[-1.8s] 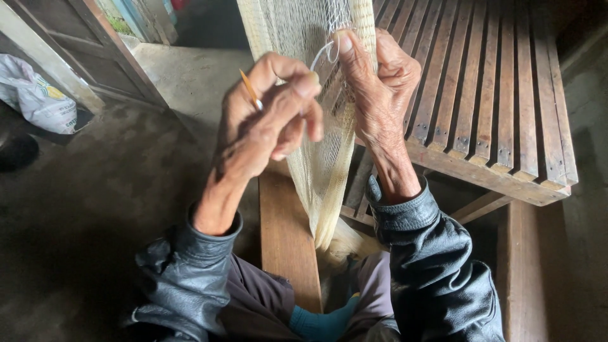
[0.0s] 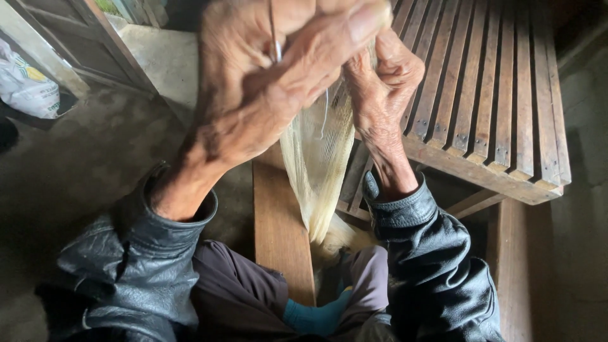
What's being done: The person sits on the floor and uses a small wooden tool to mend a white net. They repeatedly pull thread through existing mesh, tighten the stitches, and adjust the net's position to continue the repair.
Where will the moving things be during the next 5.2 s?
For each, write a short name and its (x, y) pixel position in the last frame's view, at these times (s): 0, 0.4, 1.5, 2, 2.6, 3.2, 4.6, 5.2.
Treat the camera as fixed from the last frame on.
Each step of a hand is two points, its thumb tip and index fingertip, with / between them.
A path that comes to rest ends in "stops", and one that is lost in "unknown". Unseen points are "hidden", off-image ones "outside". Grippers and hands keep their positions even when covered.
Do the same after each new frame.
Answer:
white mesh net: (321, 138) (323, 95) (323, 89) (323, 92) (315, 89) (331, 86) (326, 97) (327, 100)
small wooden netting needle: (275, 43) (225, 105) (277, 204) (294, 228) (278, 164) (259, 85) (246, 94) (244, 96)
white mending thread: (325, 109) (313, 41) (337, 105) (342, 123) hidden hidden hidden hidden
left hand: (223, 141)/(351, 35) (270, 92)/(277, 82) (309, 192)/(315, 183) (320, 218)/(325, 204) (278, 166)/(285, 143) (298, 70)/(302, 59) (288, 78)/(290, 73) (284, 79)/(288, 72)
right hand: (350, 39)/(344, 38) (359, 28)/(356, 32) (380, 32)/(368, 22) (363, 34)/(368, 61) (385, 25)/(361, 18) (396, 23)/(373, 21) (351, 34)/(353, 27) (352, 43)/(365, 40)

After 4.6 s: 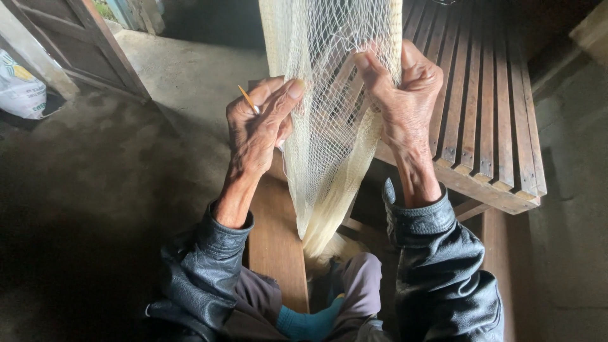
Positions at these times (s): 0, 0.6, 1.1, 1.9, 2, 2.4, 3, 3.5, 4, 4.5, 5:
white mesh net: (333, 114) (333, 116) (332, 115) (331, 116) (331, 115) (338, 114) (340, 113) (345, 115) (345, 115) stops
small wooden netting needle: (255, 107) (253, 109) (252, 107) (254, 112) (256, 110) (263, 111) (282, 110) (299, 108) hidden hidden hidden
left hand: (297, 94)/(298, 89) (293, 95)/(295, 89) (292, 94)/(295, 82) (296, 98)/(298, 88) (297, 98)/(299, 86) (303, 97)/(308, 84) (301, 93)/(294, 76) (338, 90)/(338, 78) (323, 112)/(334, 81) (328, 98)/(330, 96) (300, 86)/(293, 75)
right hand: (360, 57)/(362, 51) (360, 65)/(373, 64) (363, 62)/(378, 70) (361, 59)/(362, 50) (364, 55)/(362, 51) (366, 60)/(367, 42) (377, 58)/(378, 42) (380, 61)/(378, 38) (374, 64)/(375, 39) (371, 70)/(371, 54) (380, 65)/(377, 49)

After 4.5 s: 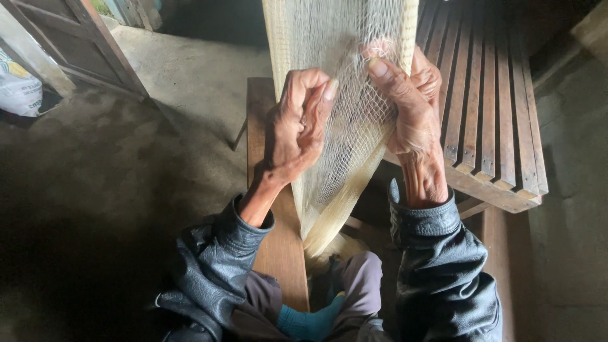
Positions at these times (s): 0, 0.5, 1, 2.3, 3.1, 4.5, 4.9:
white mesh net: (344, 114) (340, 112) (342, 114) (321, 113) (328, 109) (314, 115) (314, 113)
small wooden netting needle: hidden hidden (258, 154) (217, 159) (209, 156) (237, 98) (242, 103)
left hand: (328, 97)/(329, 94) (298, 84)/(292, 73) (284, 130)/(277, 130) (248, 133)/(240, 139) (232, 110)/(233, 97) (286, 74)/(288, 74) (296, 81)/(295, 80)
right hand: (371, 69)/(372, 52) (381, 63)/(378, 47) (395, 56)/(387, 49) (424, 54)/(415, 51) (395, 57)/(389, 52) (364, 67)/(376, 68) (349, 74)/(359, 65)

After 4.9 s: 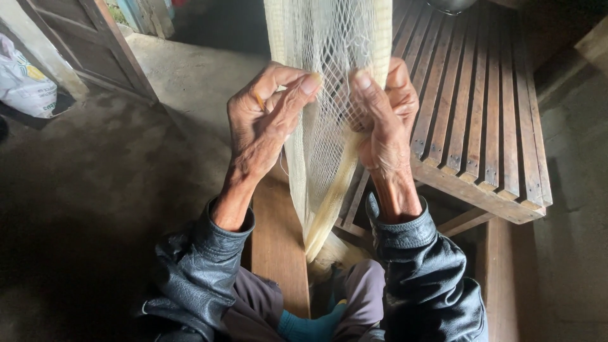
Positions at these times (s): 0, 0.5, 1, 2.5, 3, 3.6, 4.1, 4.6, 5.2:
white mesh net: (328, 116) (335, 119) (336, 120) (329, 121) (322, 121) (321, 123) (324, 123) (312, 122) (300, 80)
small wooden netting needle: (262, 105) (270, 107) (266, 111) (266, 105) (254, 105) (256, 106) (258, 104) (251, 108) (263, 140)
left hand: (313, 86)/(311, 85) (322, 89)/(319, 87) (317, 90)/(315, 88) (314, 95)/(313, 76) (307, 83)/(303, 79) (306, 84)/(301, 82) (307, 81)/(303, 81) (301, 92)/(299, 83) (300, 138)/(301, 107)
right hand: (361, 80)/(371, 72) (374, 75)/(391, 69) (361, 72)/(380, 50) (343, 85)/(354, 60) (347, 84)/(352, 75) (335, 85)/(337, 72) (350, 74)/(351, 70) (338, 94)/(341, 87) (319, 88)/(322, 81)

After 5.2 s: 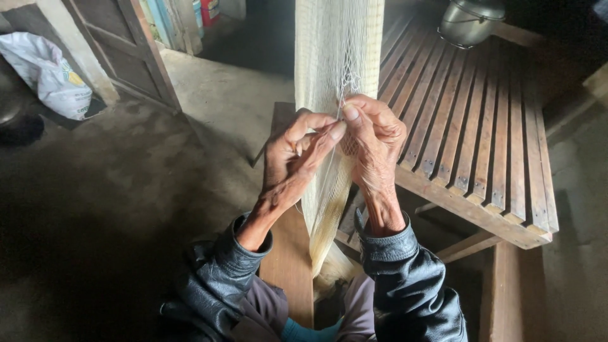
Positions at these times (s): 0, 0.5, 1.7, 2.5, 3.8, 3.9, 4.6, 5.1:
white mesh net: (334, 100) (342, 113) (349, 142) (346, 144) (349, 162) (350, 166) (341, 139) (347, 136)
small wooden netting needle: (299, 148) hidden hidden (331, 121) (350, 105) (351, 107) (273, 138) (280, 260)
white mending thread: (340, 109) (355, 115) hidden hidden hidden hidden (331, 104) (311, 206)
left hand: (333, 148)/(334, 122) (361, 163)/(347, 139) (334, 149)/(343, 125) (351, 118)/(348, 108) (371, 103)/(370, 68) (374, 106)/(374, 81) (235, 150)/(237, 152) (232, 242)/(232, 243)
right hand: (351, 107)/(353, 102) (366, 110)/(366, 105) (366, 107)/(369, 99) (366, 108)/(364, 103) (364, 115)/(365, 99) (364, 115)/(367, 98) (356, 113)/(354, 102) (369, 115)/(376, 107)

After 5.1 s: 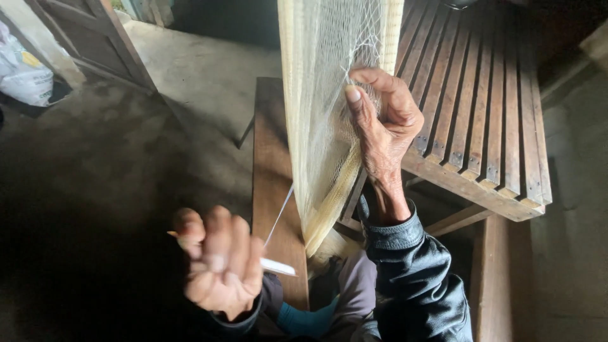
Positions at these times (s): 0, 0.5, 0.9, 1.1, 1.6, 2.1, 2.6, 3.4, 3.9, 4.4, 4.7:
small wooden netting needle: (255, 261) hidden hidden hidden hidden hidden hidden hidden hidden (303, 265) (278, 233)
white mending thread: (288, 198) (337, 135) (357, 155) (359, 159) (374, 168) (381, 178) (389, 185) (379, 183) (379, 165) (385, 162) (382, 157)
left hand: (198, 246)/(197, 246) (306, 215)/(304, 198) (347, 250)/(352, 233) (353, 254)/(361, 239) (379, 274)/(388, 263) (398, 291)/(400, 285) (403, 318)/(413, 301) (394, 312)/(401, 295) (354, 271)/(359, 254) (305, 225)/(320, 231) (277, 208)/(294, 209)
right hand: (351, 88)/(359, 78) (367, 83)/(372, 78) (365, 85)/(370, 79) (364, 85)/(370, 80) (354, 89)/(373, 75) (357, 84)/(367, 79) (355, 82)/(368, 75) (364, 86)/(368, 78) (370, 86)/(369, 80) (380, 89)/(383, 82) (376, 88)/(378, 81)

